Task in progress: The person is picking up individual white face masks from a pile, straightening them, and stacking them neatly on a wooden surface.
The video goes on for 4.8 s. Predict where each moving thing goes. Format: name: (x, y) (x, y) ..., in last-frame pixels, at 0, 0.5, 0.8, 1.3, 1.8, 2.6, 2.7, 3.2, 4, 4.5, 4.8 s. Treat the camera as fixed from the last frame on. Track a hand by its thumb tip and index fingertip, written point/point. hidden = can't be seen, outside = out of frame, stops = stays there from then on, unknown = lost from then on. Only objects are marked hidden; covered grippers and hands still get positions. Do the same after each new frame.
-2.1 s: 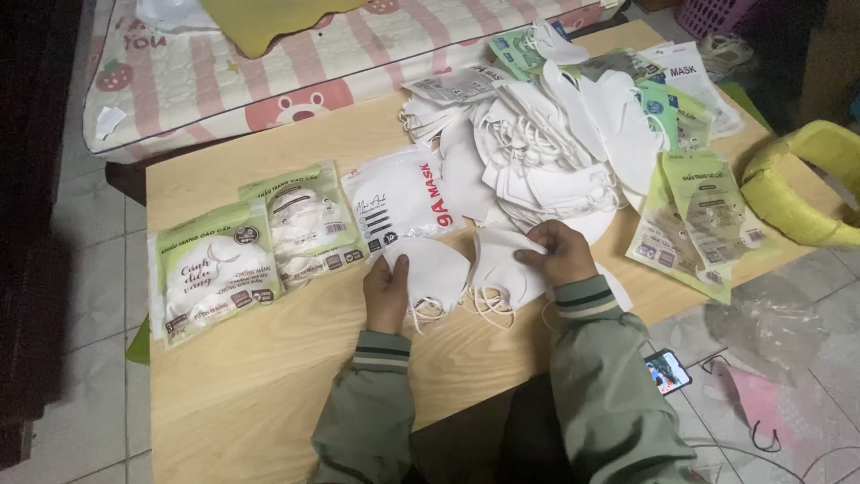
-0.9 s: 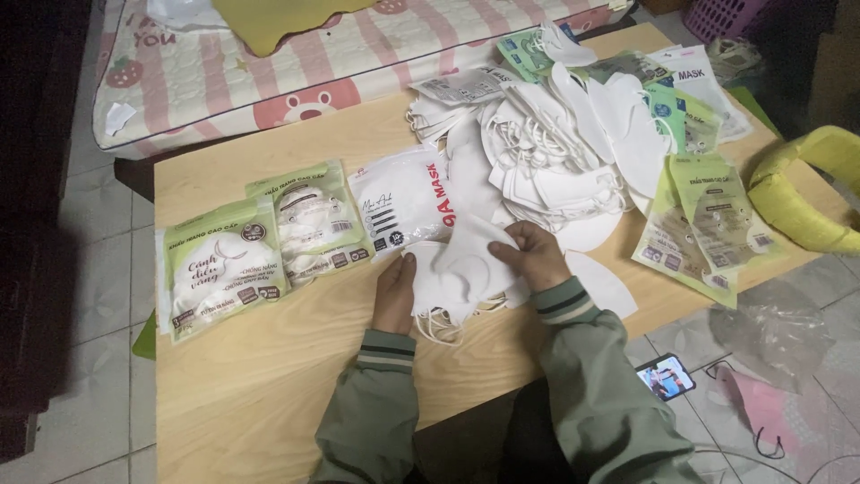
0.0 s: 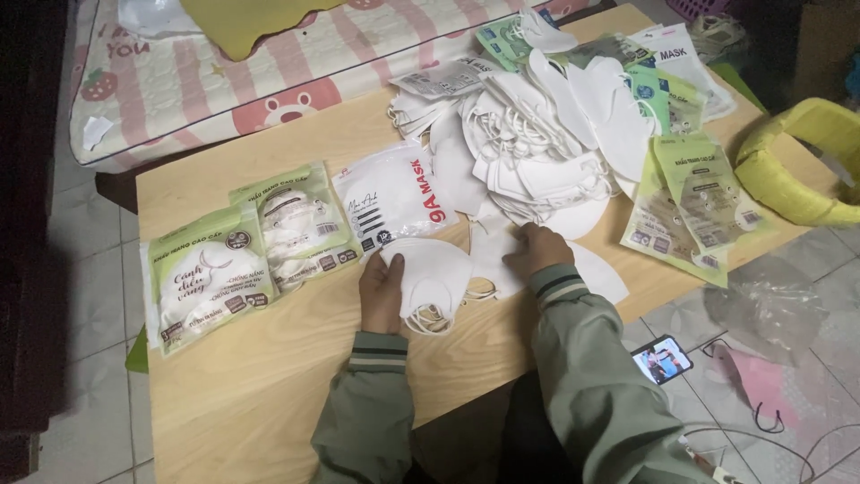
white face mask: (494, 255) (494, 254) (438, 277) hidden hidden hidden hidden hidden hidden hidden hidden
white face mask: hidden hidden (517, 255) (497, 251) (506, 254) hidden hidden hidden hidden hidden hidden
white face mask: (595, 276) (595, 276) (595, 276) (595, 276) (595, 276) (569, 267) (570, 267) (542, 285) hidden hidden hidden
left hand: (397, 258)/(391, 247) (396, 258)/(390, 248) (400, 256)/(397, 250) (402, 261)/(400, 252) (401, 260)/(397, 252) (410, 265)/(407, 252) (410, 265)/(407, 252) (409, 266)/(406, 256) (396, 267)/(394, 260) (398, 270)/(398, 265) (399, 269)/(400, 264)
right hand: (511, 261)/(521, 238) (513, 242)/(513, 234) (452, 265)/(456, 260) (515, 257)/(528, 235) (529, 247)/(529, 236) (582, 259)/(591, 245) (581, 267)/(592, 248) (541, 271)/(544, 259) (497, 250)/(498, 238) (489, 235)/(491, 229) (509, 231)/(509, 224)

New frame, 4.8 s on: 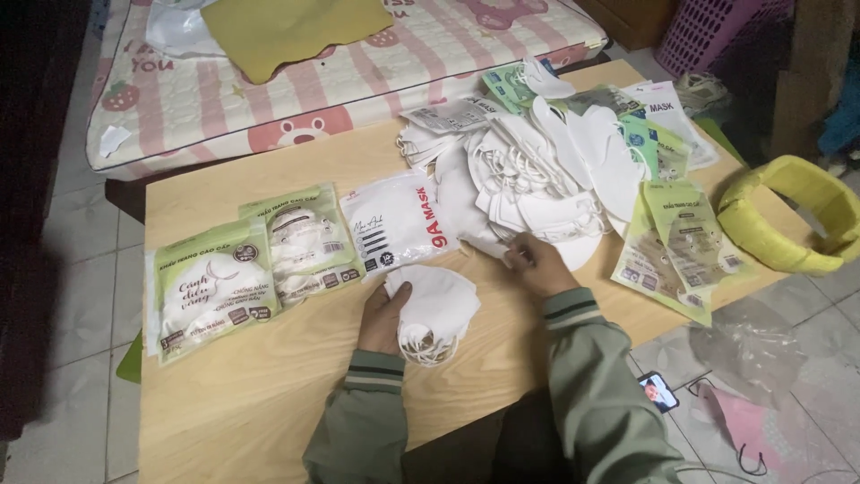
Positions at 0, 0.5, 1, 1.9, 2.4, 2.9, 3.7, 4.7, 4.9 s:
stack of white face masks: (438, 305) (434, 303) (435, 303) (432, 288) (440, 312) (389, 311) (420, 289) (427, 296) (426, 294)
white face mask: (488, 247) (512, 269) (503, 264) (501, 285) hidden hidden hidden hidden hidden
left hand: (404, 286)/(404, 281) (404, 285)/(401, 277) (405, 285)/(402, 275) (403, 275)/(394, 264) (429, 288)/(425, 283) (376, 287)/(375, 269) (451, 310)/(435, 280) (467, 318)/(444, 274) (462, 317)/(436, 271)
right hand: (512, 255)/(511, 249) (542, 252)/(531, 239) (543, 249)/(543, 240) (520, 259)/(516, 239) (437, 280)/(441, 245) (408, 292)/(389, 272) (429, 311)/(432, 269) (438, 303)/(436, 282) (441, 308)/(439, 285)

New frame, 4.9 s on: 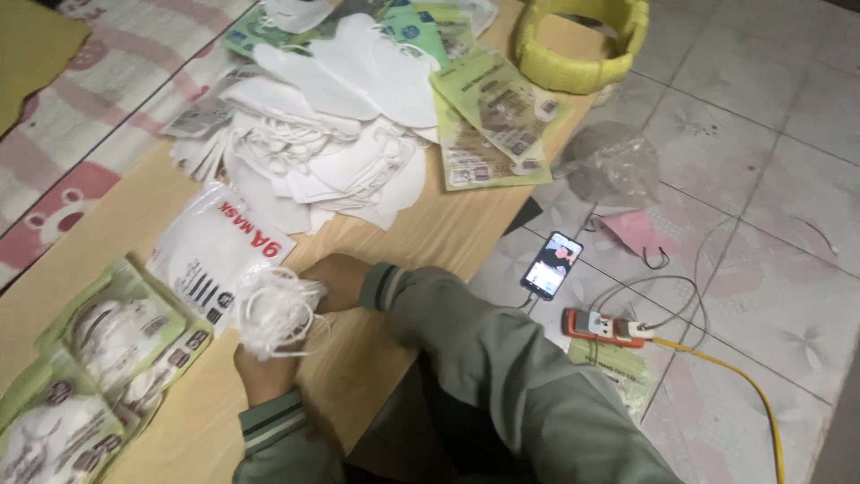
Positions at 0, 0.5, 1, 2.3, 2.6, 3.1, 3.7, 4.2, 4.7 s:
stack of white face masks: (277, 312) (306, 321) (270, 312) (279, 310) (279, 309) (277, 311) (283, 309) stops
left hand: (316, 317)/(266, 288) (310, 328)/(275, 303) (246, 315)/(257, 306) (249, 312)/(264, 301) (249, 312)/(262, 301) (245, 312)/(262, 300) (252, 311)/(265, 299) stops
right hand: (309, 311)/(297, 290) (333, 334)/(311, 295) (306, 289)/(288, 270) (300, 286)/(290, 279) (299, 293)/(292, 279) (296, 300)/(273, 251) (301, 283)/(284, 271) (301, 287)/(286, 263) (295, 296)/(284, 272)

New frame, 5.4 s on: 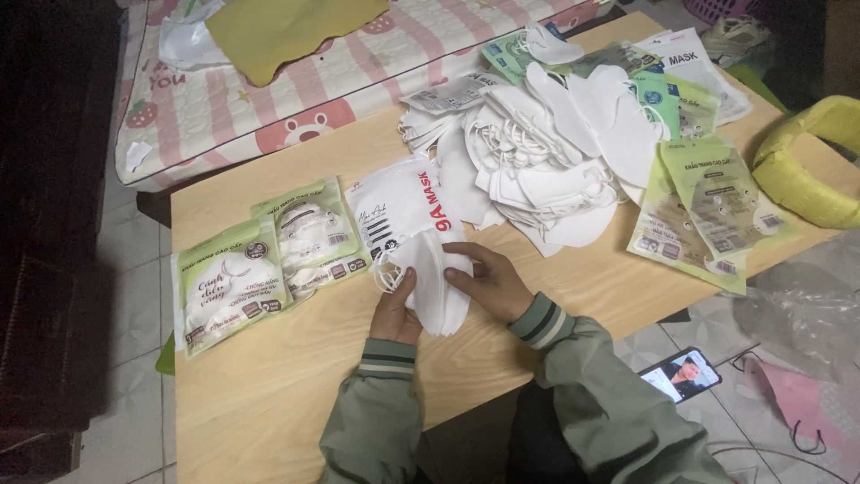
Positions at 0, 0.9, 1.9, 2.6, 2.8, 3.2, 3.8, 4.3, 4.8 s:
stack of white face masks: (433, 280) (433, 279) (436, 273) (425, 277) (420, 281) (365, 329) (505, 264) (522, 263) (491, 291)
green mask pouch: (720, 195) (720, 195) (720, 195) (711, 187) (689, 209) (460, 323) (406, 335) stops
left hand: (409, 269)/(418, 266) (408, 267)/(416, 264) (424, 277)/(414, 267) (410, 278)/(410, 273) (405, 286)/(408, 276) (350, 340)/(351, 310) (426, 354)/(408, 326) (403, 404)/(407, 367) (480, 361)/(456, 324)
right hand: (448, 272)/(445, 248) (450, 282)/(445, 238) (455, 273)/(465, 222) (727, 228)/(733, 218) (726, 210)/(724, 216) (402, 340)/(405, 303) (510, 275)/(526, 265) (525, 266)/(534, 255) (495, 297)/(503, 278)

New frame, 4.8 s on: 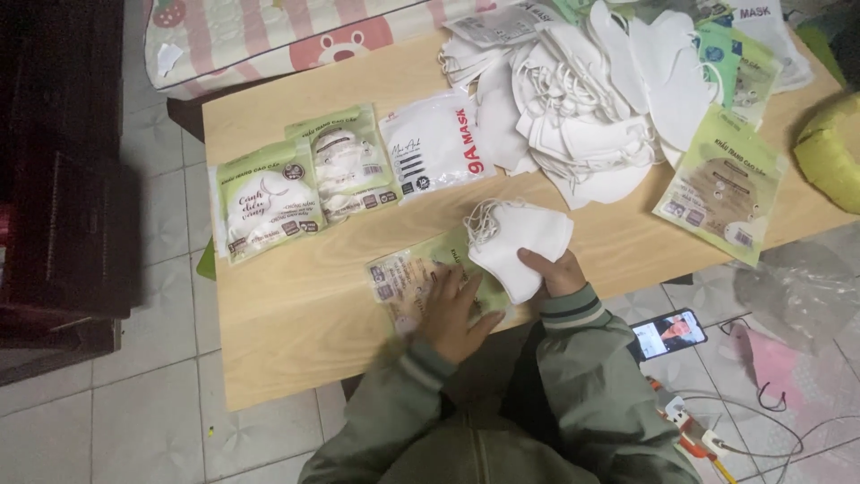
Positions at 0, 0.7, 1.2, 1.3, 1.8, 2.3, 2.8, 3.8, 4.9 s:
stack of white face masks: (520, 246) (528, 244) (456, 288) (456, 285) (446, 288) (410, 293) (420, 368) (411, 135) (411, 135)
green mask pouch: (437, 282) (411, 285) (397, 292) (395, 289) (392, 285) (425, 301) (428, 349) (413, 131) (413, 131)
loose bunch of white face masks: hidden hidden hidden hidden hidden hidden hidden (550, 89) (488, 211)
left hand: (501, 313)/(480, 274) (462, 303)/(451, 276) (451, 291)/(444, 276) (434, 287)/(434, 278) (429, 292)/(429, 276) (461, 339)/(459, 319) (406, 349)/(401, 336) (399, 266)/(392, 253) (400, 264)/(398, 254)
right hand: (523, 253)/(532, 234) (533, 251)/(539, 232) (466, 291)/(463, 273) (465, 289)/(466, 271) (453, 294)/(458, 279) (435, 293)/(437, 291) (460, 305)/(455, 292) (497, 136)/(497, 108) (521, 238)/(501, 198)

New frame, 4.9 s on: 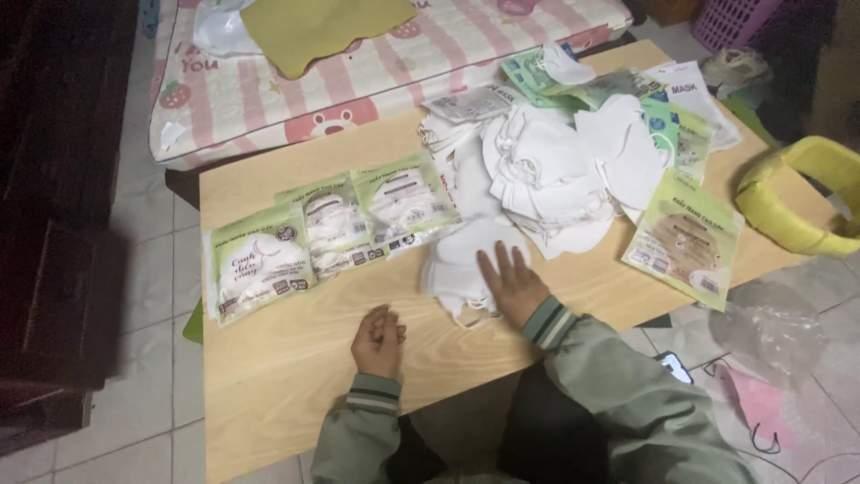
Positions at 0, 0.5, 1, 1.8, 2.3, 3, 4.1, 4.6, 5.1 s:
loose bunch of white face masks: (470, 265) (457, 284) (479, 275) (486, 282) stops
white face mask: hidden hidden (492, 257) (493, 267) (457, 261) (428, 229) (455, 304) (429, 264) (420, 255)
white face mask: hidden hidden hidden hidden hidden (495, 255) (467, 298) (449, 262) (426, 252)
left hand: (390, 319)/(388, 309) (422, 313)/(405, 297) (434, 309)/(430, 298) (446, 278)/(446, 260) (425, 254)/(426, 249) (404, 246)/(403, 235) (451, 285)/(459, 278) (399, 254)/(393, 244) (389, 253)/(385, 246)
right hand: (502, 288)/(482, 253) (488, 310)/(476, 275) (519, 286)/(514, 259) (526, 254)/(524, 251) (530, 252)/(520, 236) (536, 243)/(527, 234) (480, 273)/(475, 267) (513, 244)/(506, 234) (517, 279)/(509, 266)

